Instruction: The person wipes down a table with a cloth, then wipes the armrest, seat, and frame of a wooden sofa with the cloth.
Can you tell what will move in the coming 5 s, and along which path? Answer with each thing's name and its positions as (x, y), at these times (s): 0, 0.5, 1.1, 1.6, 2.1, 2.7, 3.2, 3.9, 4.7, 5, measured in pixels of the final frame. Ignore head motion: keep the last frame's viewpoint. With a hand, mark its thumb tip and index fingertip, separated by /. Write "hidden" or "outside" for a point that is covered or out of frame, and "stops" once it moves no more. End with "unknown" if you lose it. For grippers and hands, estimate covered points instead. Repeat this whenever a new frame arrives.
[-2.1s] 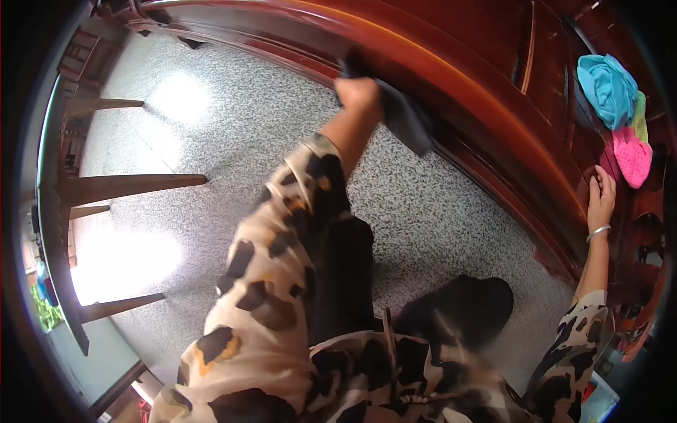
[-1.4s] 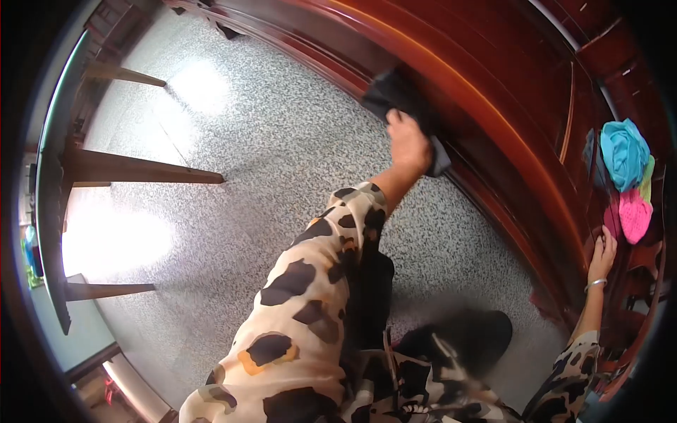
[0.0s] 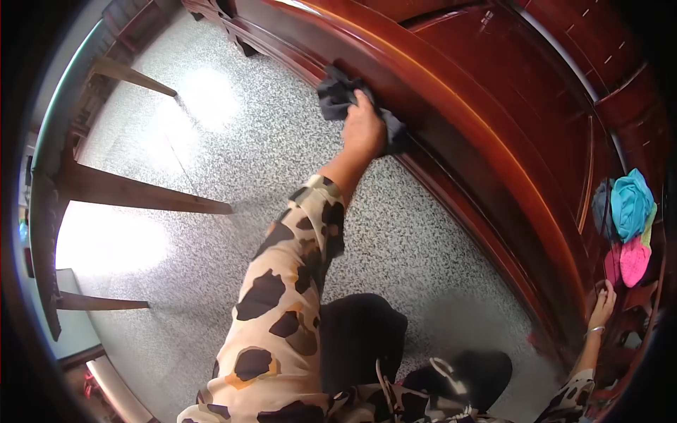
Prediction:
dark gray cloth: (352, 104) (380, 128) (399, 151) (535, 304) (409, 156) (327, 83) (272, 39) (273, 45) (415, 159) (354, 111)
left hand: (372, 115)/(354, 91) (395, 144)/(379, 112) (399, 180)/(413, 164) (520, 321)/(537, 312) (418, 183)/(419, 170) (352, 89)/(343, 76) (283, 41)/(279, 37) (288, 48)/(287, 42) (418, 185)/(433, 165) (356, 122)/(362, 106)
right hand: (605, 291)/(608, 280) (604, 293)/(608, 282) (603, 291)/(607, 280) (602, 288)/(607, 279) (603, 288)/(607, 278) (541, 237)/(559, 183) (544, 231)/(555, 178) (543, 230)/(553, 177) (542, 231)/(559, 184) (543, 230)/(562, 187)

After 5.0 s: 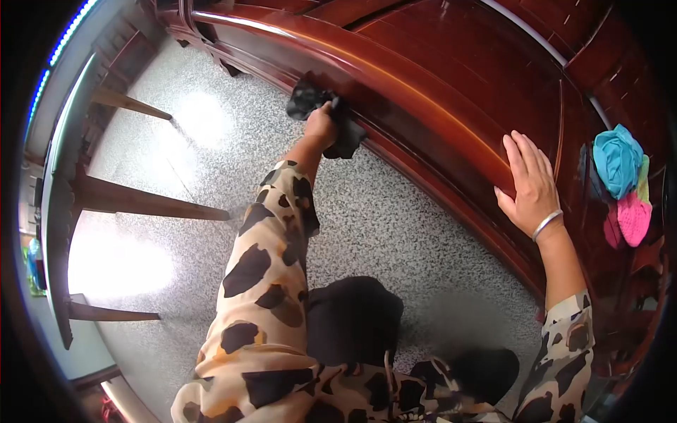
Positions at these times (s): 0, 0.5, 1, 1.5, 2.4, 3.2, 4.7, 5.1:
dark gray cloth: (323, 111) (315, 109) (454, 227) (437, 304) (552, 303) (567, 344) (584, 338) (584, 347)
left hand: (326, 120)/(330, 106) (302, 97)/(298, 91) (453, 245)/(464, 224) (449, 281)/(450, 272) (424, 367)/(430, 346) (436, 355)/(441, 333) (598, 267)/(602, 240) (594, 261)/(600, 235)
right hand: (506, 187)/(511, 137) (504, 187)/(508, 135) (500, 186)/(512, 139) (432, 305)/(441, 255) (546, 318)/(555, 301) (573, 335)/(576, 335) (583, 335)/(589, 333) (588, 351)/(588, 350)

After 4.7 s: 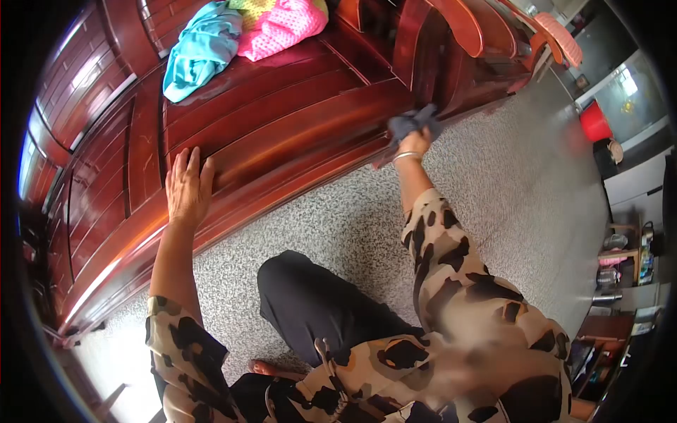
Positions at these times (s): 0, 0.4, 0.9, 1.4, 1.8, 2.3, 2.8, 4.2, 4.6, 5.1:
dark gray cloth: (413, 125) (432, 124) (457, 81) (430, 136) (452, 56) (467, 126) (442, 130) (305, 205) (385, 73) (397, 77)
right hand: (404, 128)/(411, 115) (441, 119)/(443, 117) (460, 79)/(470, 70) (438, 123)/(443, 125) (470, 51)/(476, 41) (475, 131)/(478, 125) (436, 136)/(438, 124) (312, 210)/(302, 193) (398, 90)/(383, 60) (385, 99)/(380, 85)

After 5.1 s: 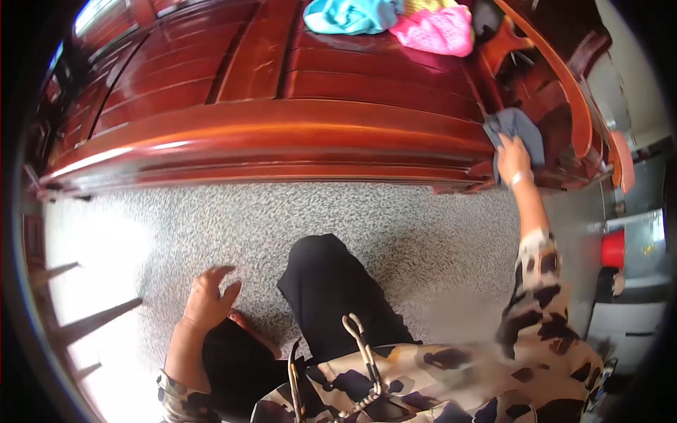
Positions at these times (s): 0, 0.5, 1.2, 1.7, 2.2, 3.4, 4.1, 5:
dark gray cloth: (515, 135) (238, 152) (163, 144) (400, 176) (224, 188) (421, 190) (276, 172) (383, 185)
left hand: (241, 288)/(234, 266) (245, 303)/(238, 279) (233, 337)/(223, 309) (209, 346)/(199, 318) (216, 345)/(206, 314) (225, 344)/(217, 316) (250, 339)/(245, 311) (249, 324)/(244, 300)
right hand: (498, 146)/(498, 133) (237, 193)/(224, 174) (184, 152)/(182, 146) (403, 174)/(413, 159) (233, 185)/(245, 173) (417, 183)/(413, 175) (287, 164)/(279, 161) (390, 176)/(386, 174)

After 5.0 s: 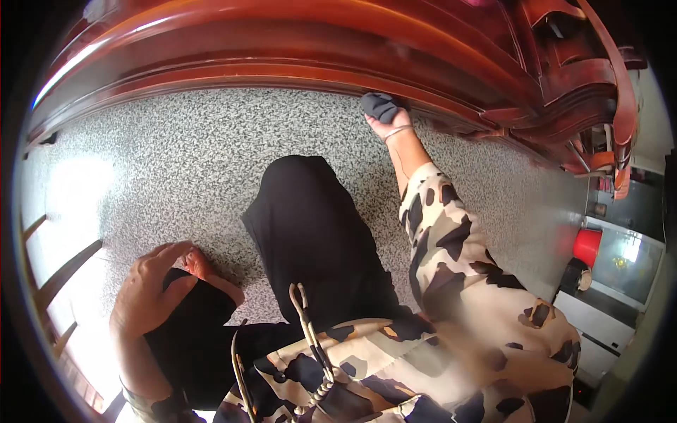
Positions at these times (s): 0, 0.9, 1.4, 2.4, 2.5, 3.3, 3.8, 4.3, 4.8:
dark gray cloth: (381, 107) (222, 103) (234, 133) (92, 123) (129, 101) (62, 119) hidden hidden hidden
left hand: (192, 281)/(186, 246) (180, 182)/(191, 170) (245, 120)/(251, 112) (96, 95)/(103, 89) (119, 93)/(127, 83) (76, 115)/(64, 108) (42, 132)/(41, 133) unknown
right hand: (391, 99)/(387, 95) (226, 90)/(216, 94) outside (174, 28)/outside (157, 38)/outside (103, 63)/(99, 14) unknown

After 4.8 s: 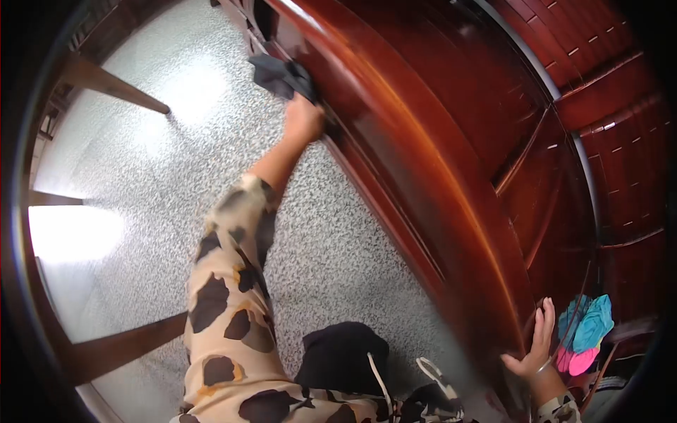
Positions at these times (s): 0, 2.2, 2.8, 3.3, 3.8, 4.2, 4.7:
dark gray cloth: (284, 79) (384, 245) (470, 360) (420, 297) (479, 393) (493, 398) (462, 349)
left hand: (317, 107)/(304, 91) (408, 262)/(407, 252) (478, 362)/(478, 359) (449, 292)/(445, 291) (483, 394)/(481, 395) (492, 380)/(492, 375) (512, 379)/(512, 378)
right hand: (504, 356)/(541, 309) (506, 352)/(541, 322) (509, 346)/(543, 317) (515, 401)/(526, 397) (492, 388)/(485, 383) (490, 394)/(489, 392) (481, 360)/(479, 353)

